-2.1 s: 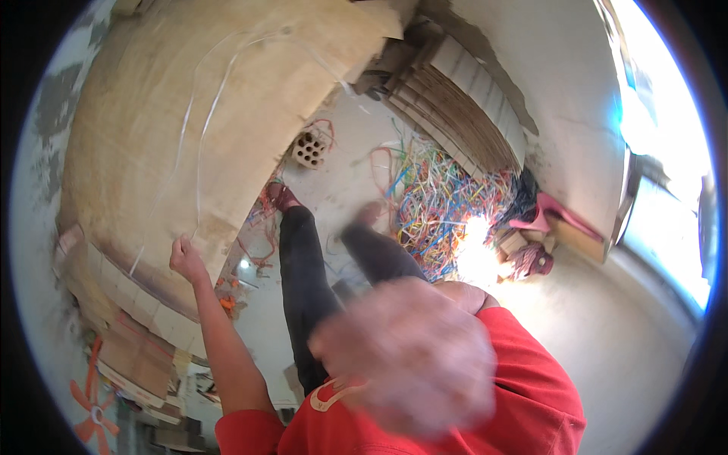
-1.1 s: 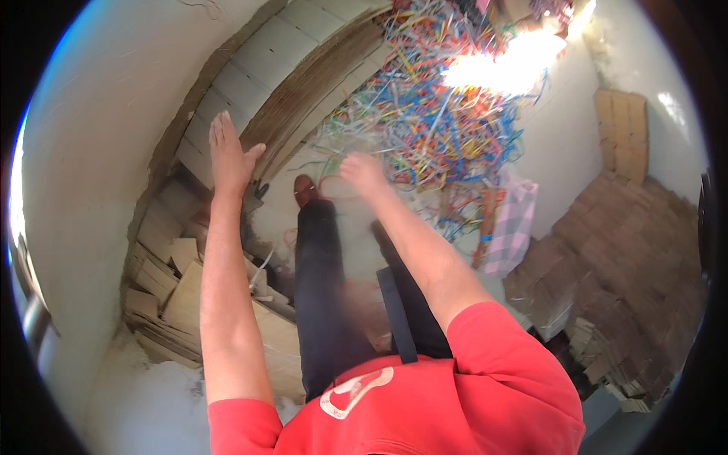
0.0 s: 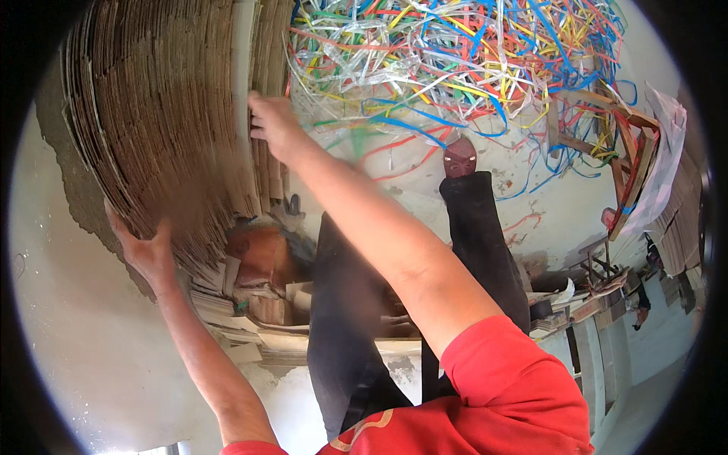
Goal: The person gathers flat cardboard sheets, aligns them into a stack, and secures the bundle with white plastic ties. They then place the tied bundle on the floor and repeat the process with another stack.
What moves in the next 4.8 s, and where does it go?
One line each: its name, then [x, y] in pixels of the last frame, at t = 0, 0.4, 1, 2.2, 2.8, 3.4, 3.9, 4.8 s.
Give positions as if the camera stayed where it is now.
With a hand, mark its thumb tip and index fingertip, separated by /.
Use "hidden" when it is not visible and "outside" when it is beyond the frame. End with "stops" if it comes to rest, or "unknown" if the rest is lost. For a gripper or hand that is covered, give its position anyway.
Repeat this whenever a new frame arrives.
stack of flat cardboard sheets: [171, 108] [173, 112] [168, 124] [184, 122] [347, 126] [585, 3] hidden [425, 274]
left hand: [160, 216]/[114, 201] [160, 217]/[117, 207] [160, 222]/[120, 217] [118, 215]/[117, 196] [209, 339]/[127, 247] unknown
right hand: [250, 100]/[255, 99] [277, 106]/[280, 99] [292, 94]/[287, 96] [277, 32]/[256, 44] [347, 97]/[330, 104] [420, 39]/[401, 54] outside [360, 309]/[369, 295]

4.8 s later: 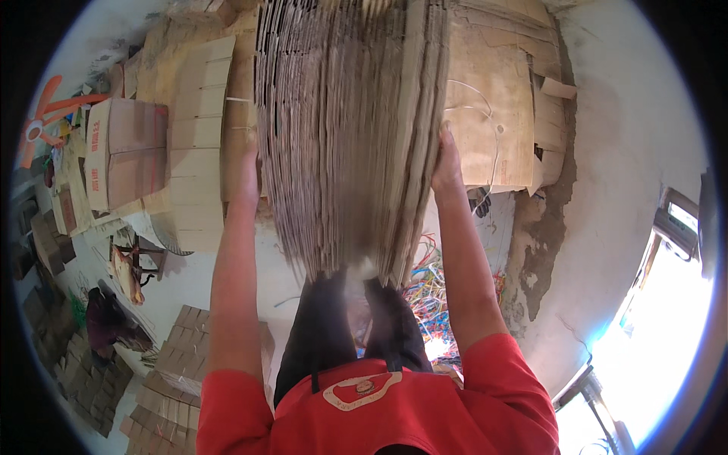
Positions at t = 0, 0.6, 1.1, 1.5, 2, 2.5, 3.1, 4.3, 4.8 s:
stack of flat cardboard sheets: [347, 131] [312, 134] [310, 145] [318, 114] [327, 116] [345, 122] [333, 99] [349, 95] [349, 100]
left hand: [257, 140]/[266, 136] [260, 141]/[240, 128] [272, 150]/[234, 128] [275, 151]/[242, 126] [285, 168]/[249, 138] [298, 158]/[260, 133] [297, 160]/[258, 134] [263, 144]/[231, 117] [258, 135]/[237, 116]
right hand: [440, 126]/[420, 120] [363, 137]/[395, 117] [353, 147]/[396, 116] [359, 150]/[396, 116] [366, 143]/[398, 106] [340, 138]/[342, 99] [276, 132]/[264, 103] [282, 133]/[268, 107] [285, 129]/[275, 107]

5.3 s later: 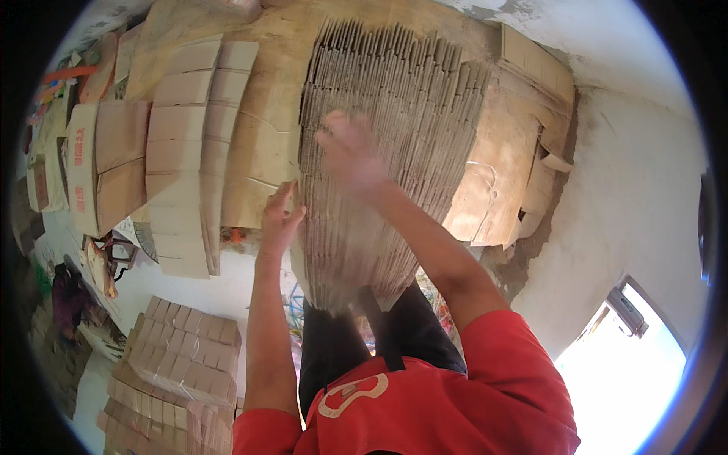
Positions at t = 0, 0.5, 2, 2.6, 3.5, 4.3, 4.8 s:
stack of flat cardboard sheets: [381, 159] [362, 176] [372, 80] [373, 106] [348, 134] [363, 197] [368, 179]
left hand: [304, 210]/[287, 179] [314, 200]/[291, 161] [299, 63]/[293, 61] [341, 73]/[319, 62] [272, 186]/[243, 162] [337, 181]/[317, 159] [334, 189]/[310, 160]
right hand: [335, 160]/[334, 132] [408, 180]/[428, 160] [452, 64]/[437, 70] [433, 69]/[425, 71] [412, 161]/[428, 143] [414, 154]/[422, 157] [412, 160]/[423, 162]

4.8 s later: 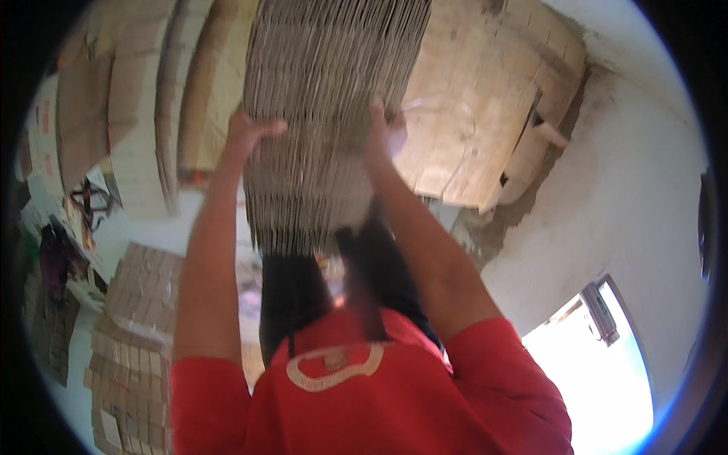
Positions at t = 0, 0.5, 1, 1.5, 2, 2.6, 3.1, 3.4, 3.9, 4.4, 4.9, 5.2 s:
stack of flat cardboard sheets: [324, 119] [338, 93] [335, 90] [338, 97] [332, 94] [334, 95] [334, 94] [333, 94] [330, 94] stops
right hand: [375, 101]/[391, 105] [321, 113]/[335, 71] [272, 108]/[265, 60] [456, 26]/[480, 25] [442, 3]/[451, 9] [448, 10]/outside [430, 3]/outside outside outside outside/[408, 1] outside outside

